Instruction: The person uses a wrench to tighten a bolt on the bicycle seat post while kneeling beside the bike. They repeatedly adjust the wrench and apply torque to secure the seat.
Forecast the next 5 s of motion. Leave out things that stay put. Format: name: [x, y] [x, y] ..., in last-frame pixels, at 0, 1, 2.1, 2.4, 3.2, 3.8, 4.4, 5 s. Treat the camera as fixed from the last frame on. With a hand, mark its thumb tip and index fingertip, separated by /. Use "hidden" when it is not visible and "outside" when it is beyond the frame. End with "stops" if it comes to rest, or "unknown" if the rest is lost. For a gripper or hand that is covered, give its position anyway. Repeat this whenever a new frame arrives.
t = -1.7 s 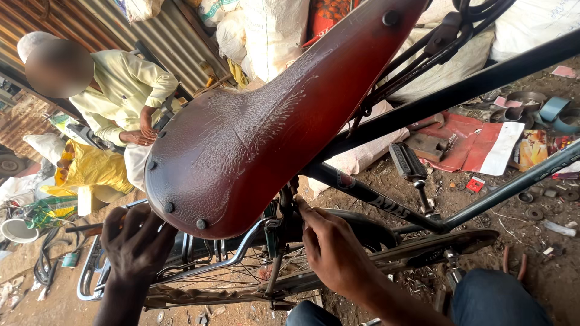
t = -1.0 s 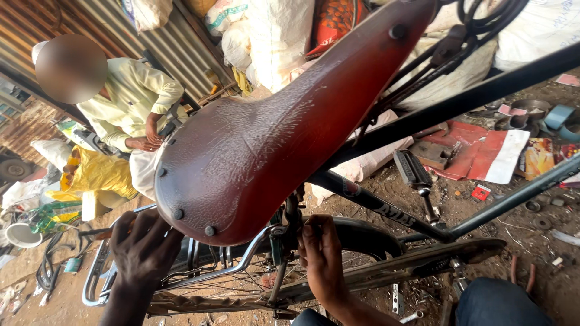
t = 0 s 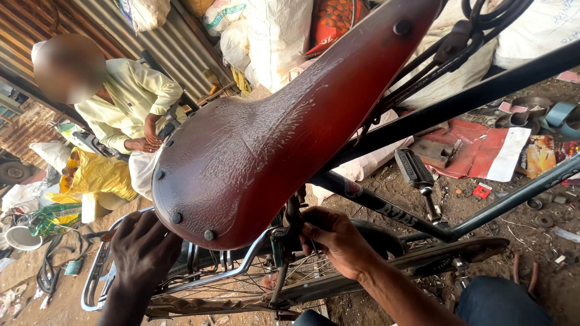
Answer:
left hand: [179, 235]/[178, 232] [190, 244]/[180, 234] [196, 243]/[184, 236] [197, 241]/[185, 232] [189, 242]/[179, 239] [190, 242]/[179, 238] [188, 233]/[189, 231] [195, 232]/[190, 224]
right hand: [305, 228]/[299, 227] [302, 223]/[295, 223] [306, 212]/[299, 225] [303, 214]/[301, 220] [304, 214]/[297, 209] [310, 205]/[300, 199] [323, 210]/[306, 200] [323, 212]/[311, 203]

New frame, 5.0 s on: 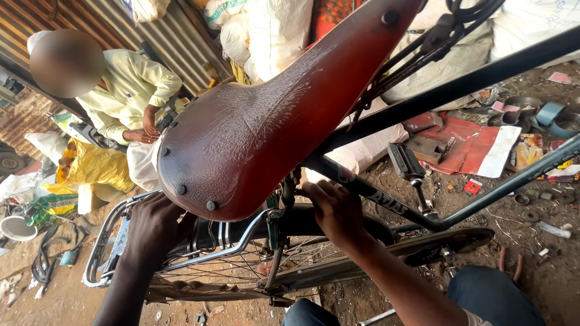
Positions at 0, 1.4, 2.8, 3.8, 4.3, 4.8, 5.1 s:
long screwdriver: hidden [254, 271] [301, 238] [135, 246] [182, 218] [182, 208] [186, 207]
left hand: [196, 212]/[192, 204] [236, 242]/[231, 218] [267, 226]/[282, 189] [118, 278]/[110, 260] [168, 236]/[155, 226] [165, 220]/[153, 213] [161, 217]/[154, 212]
right hand: [318, 196]/[307, 187] [302, 207]/[317, 214] [301, 206]/[300, 206] [295, 207]/[295, 205] stops

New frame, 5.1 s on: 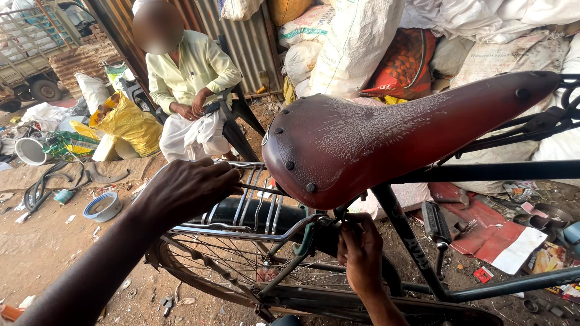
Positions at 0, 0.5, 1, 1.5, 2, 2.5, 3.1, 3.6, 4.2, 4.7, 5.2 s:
small metal open-end wrench: hidden hidden hidden hidden hidden hidden [352, 226] [347, 210] hidden hidden hidden
long screwdriver: [254, 187] [251, 188] [252, 188] [241, 185] [237, 188] [234, 190] [235, 187] stops
right hand: [344, 225]/[342, 224] [343, 225]/[342, 224] [345, 221]/[339, 229] [341, 226]/[340, 241] [338, 223]/[328, 235] [338, 220]/[335, 225] [357, 247]/[355, 232] [349, 221]/[350, 215] [346, 214]/[349, 226] [337, 223]/[342, 221] [344, 216]/[348, 225]

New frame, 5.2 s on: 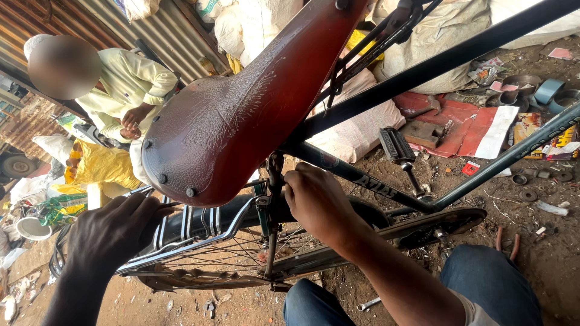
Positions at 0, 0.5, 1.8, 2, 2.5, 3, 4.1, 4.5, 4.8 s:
small metal open-end wrench: hidden hidden hidden [284, 199] [297, 196] [309, 189] [301, 173] stops
left hand: [163, 211]/[154, 208] [163, 214]/[156, 206] [166, 213]/[164, 203] [166, 217]/[167, 200] [163, 218]/[162, 207] [164, 219]/[161, 213] [162, 219]/[159, 216] [164, 216]/[160, 207] [168, 217]/[156, 211]
right hand: [286, 187]/[294, 193] [288, 200]/[290, 190] [290, 218]/[289, 202] [285, 223]/[287, 195] [309, 213]/[313, 215] [313, 211]/[312, 190] [289, 179]/[291, 175] [286, 176]/[287, 165] [286, 173]/[289, 174]

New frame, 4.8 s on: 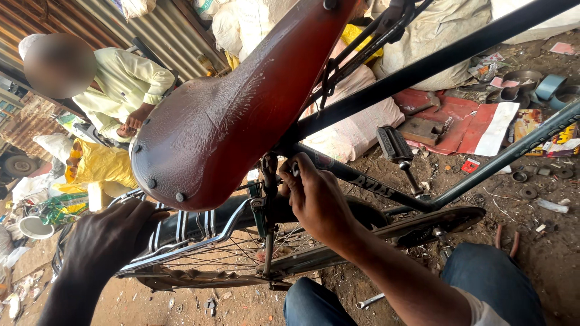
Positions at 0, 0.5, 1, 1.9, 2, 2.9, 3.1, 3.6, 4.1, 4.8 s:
small metal open-end wrench: [292, 172] [297, 203] [289, 209] [278, 202] [279, 202] [299, 185] [294, 182] [282, 175] [276, 203] [309, 190]
left hand: [163, 219]/[151, 212] [160, 220]/[150, 214] [157, 219]/[152, 211] [158, 220]/[161, 200] [157, 220]/[158, 201] [161, 219]/[154, 212] stops
right hand: [281, 173]/[284, 174] [290, 205]/[287, 198] [285, 217]/[283, 214] [274, 220]/[273, 215] [271, 227]/[273, 217] [298, 189]/[299, 186] [289, 185]/[292, 183] [280, 176]/[282, 175] [266, 229]/[269, 224] [318, 192]/[316, 190]

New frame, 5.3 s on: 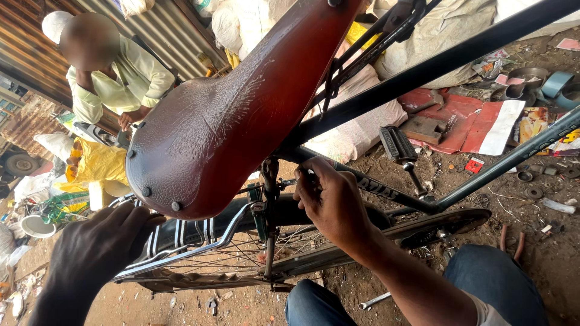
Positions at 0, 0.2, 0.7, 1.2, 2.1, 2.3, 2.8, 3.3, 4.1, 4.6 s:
small metal open-end wrench: [297, 181] [295, 182] [292, 183] [285, 181] [301, 206] [288, 207] [282, 199] [316, 195] [289, 183] [283, 193]
right hand: [296, 179]/[297, 178] [293, 181]/[295, 179] [292, 176]/[293, 178] [289, 178]/[295, 177] [301, 203]/[297, 200] [292, 220]/[289, 205] [291, 221]/[289, 200] [326, 209]/[322, 200] [294, 189]/[294, 185] [295, 210]/[289, 202]

